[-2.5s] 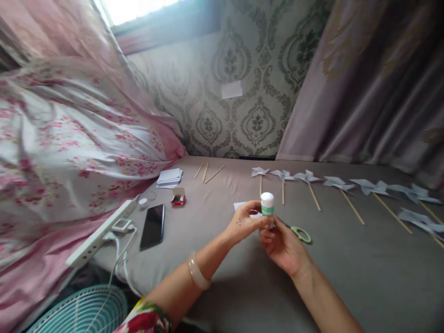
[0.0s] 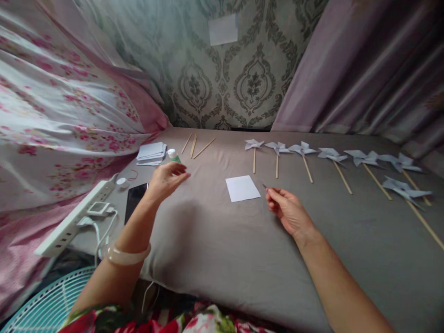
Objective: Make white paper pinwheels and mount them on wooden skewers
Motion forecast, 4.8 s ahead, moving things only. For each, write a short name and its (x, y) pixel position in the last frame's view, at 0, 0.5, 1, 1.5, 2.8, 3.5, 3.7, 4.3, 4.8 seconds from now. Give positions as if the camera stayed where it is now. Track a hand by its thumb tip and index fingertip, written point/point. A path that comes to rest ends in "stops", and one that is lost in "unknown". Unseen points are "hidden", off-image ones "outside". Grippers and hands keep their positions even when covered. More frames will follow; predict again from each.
right hand: (263, 191)/(266, 192) (246, 202)/(246, 193) (245, 200)/(246, 192) (244, 197)/(244, 196) (244, 192)/(245, 196) (246, 192)/(246, 196) (246, 192)/(246, 196) (248, 191)/(245, 188) (246, 194)/(242, 193)

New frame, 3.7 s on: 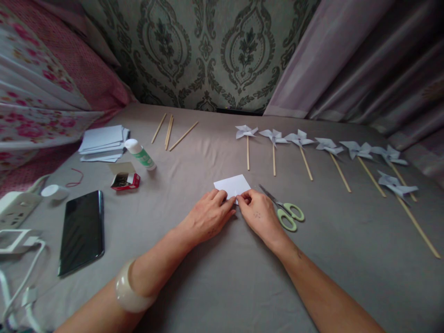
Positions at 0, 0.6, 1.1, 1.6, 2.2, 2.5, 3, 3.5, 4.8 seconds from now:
left hand: (235, 213)/(237, 200) (235, 212)/(235, 202) (235, 213)/(236, 201) (237, 215)/(234, 202) (240, 213)/(235, 203) (238, 212)/(234, 203) (237, 212)/(235, 203) (241, 219)/(237, 200) (242, 221)/(236, 200)
right hand: (240, 196)/(239, 201) (244, 197)/(239, 191) (241, 201)/(235, 197) (265, 188)/(259, 186) (257, 191)/(254, 193) (255, 190)/(254, 197) (259, 194)/(252, 194) (246, 193)/(242, 193) (240, 190)/(237, 191)

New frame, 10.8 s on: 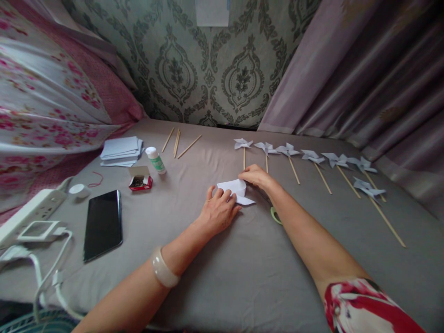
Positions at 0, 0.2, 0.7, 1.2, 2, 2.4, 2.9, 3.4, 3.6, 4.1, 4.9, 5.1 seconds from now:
left hand: (240, 208)/(236, 199) (240, 208)/(236, 199) (240, 208)/(236, 199) (240, 208)/(236, 199) (240, 208)/(237, 197) (240, 207)/(236, 197) (240, 208)/(237, 196) (237, 206)/(234, 204) (235, 204)/(232, 204) (207, 185)/(208, 186) (236, 202)/(238, 196) (236, 200)/(237, 195)
right hand: (240, 179)/(240, 180) (239, 180)/(237, 180) (238, 178)/(235, 178) (238, 185)/(232, 177) (236, 189)/(230, 182) (237, 190)/(230, 183) (238, 190)/(230, 183) (239, 192)/(230, 183) (241, 194)/(229, 185) (236, 205)/(229, 190) (242, 200)/(238, 179) (244, 198)/(241, 176)

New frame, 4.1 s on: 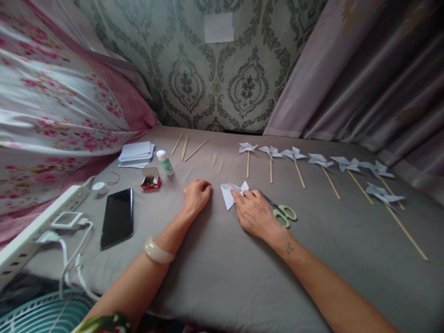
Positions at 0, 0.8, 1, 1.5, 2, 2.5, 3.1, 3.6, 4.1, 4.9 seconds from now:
left hand: (211, 185)/(212, 187) (237, 202)/(240, 197) (237, 201)/(239, 197) (237, 198)/(239, 197) (237, 199)/(238, 198) (236, 197)/(238, 195) (216, 189)/(214, 190) (223, 193)/(220, 192) (223, 193)/(221, 193) (227, 193)/(228, 194)
right hand: (238, 205)/(231, 191) (243, 201)/(240, 180) (245, 199)/(243, 178) (248, 198)/(243, 181) (246, 204)/(238, 199) stops

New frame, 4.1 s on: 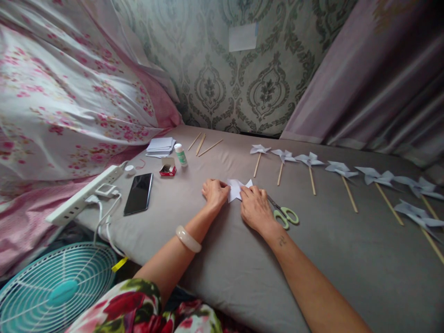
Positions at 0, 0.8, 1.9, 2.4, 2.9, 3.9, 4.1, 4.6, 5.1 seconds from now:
left hand: (227, 187)/(226, 187) (231, 188)/(232, 188) (237, 193)/(236, 195) stops
right hand: (242, 199)/(239, 197) (245, 199)/(241, 196) (245, 201)/(242, 194) (245, 201)/(242, 194) (245, 201)/(242, 194) (256, 192)/(249, 187) (249, 195)/(243, 188) (246, 197)/(242, 192) (246, 197)/(242, 194)

